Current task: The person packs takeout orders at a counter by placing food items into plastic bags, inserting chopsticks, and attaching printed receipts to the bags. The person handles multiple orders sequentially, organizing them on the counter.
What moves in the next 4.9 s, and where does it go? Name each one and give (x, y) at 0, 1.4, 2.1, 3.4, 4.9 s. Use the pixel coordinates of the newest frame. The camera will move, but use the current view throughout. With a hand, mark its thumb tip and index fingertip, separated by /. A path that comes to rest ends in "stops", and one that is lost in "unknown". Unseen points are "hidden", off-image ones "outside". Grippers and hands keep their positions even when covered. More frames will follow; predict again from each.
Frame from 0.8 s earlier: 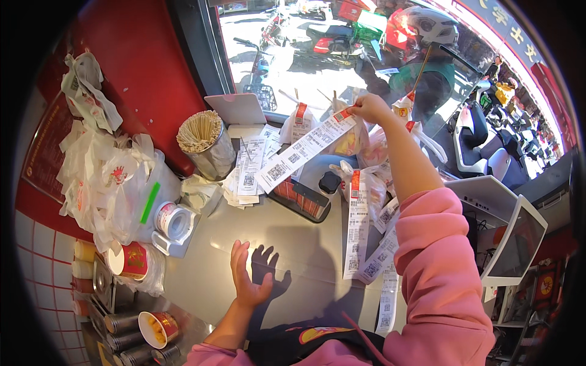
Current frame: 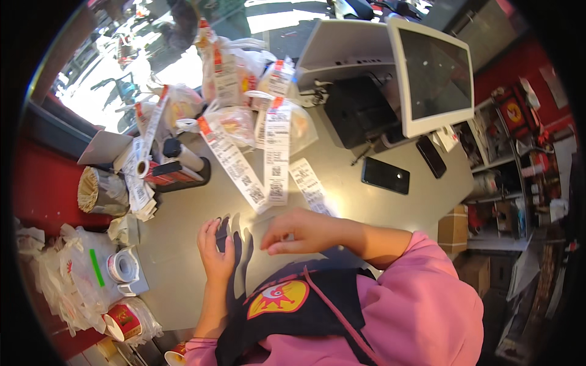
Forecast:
white plastic takeout bag: hidden hidden hidden (46, 289) (265, 253)
long printed receipt: (309, 187) (247, 238) (196, 257) (191, 262) (191, 262)
left hand: (228, 239)/(217, 222) (262, 276)/(260, 267) (212, 290)/(212, 282) unknown
right hand: (276, 255)/(270, 249) (319, 194)/(319, 190) (330, 209)/(333, 205) (270, 242)/(266, 237) (299, 234)/(287, 221)

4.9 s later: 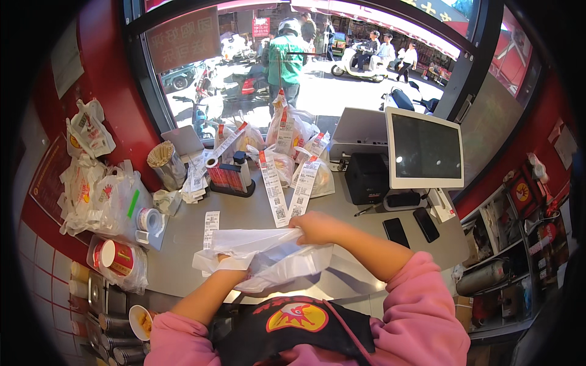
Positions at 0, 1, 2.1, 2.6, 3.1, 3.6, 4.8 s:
white plastic takeout bag: (270, 256) (285, 269) (286, 272) (275, 270) (273, 267) (264, 271) (257, 268)
left hand: (254, 254)/(252, 240) (261, 272)/(256, 260) (277, 294)/(281, 283) (263, 291)/(270, 261) (263, 285)/(267, 265) (227, 265)/(220, 251) (254, 263)/(246, 232)
right hand: (301, 238)/(296, 228) (319, 281)/(299, 263) (297, 284)/(284, 266) (289, 290)/(275, 267) (289, 278)/(290, 258) (242, 243)/(240, 238) (277, 279)/(272, 249)

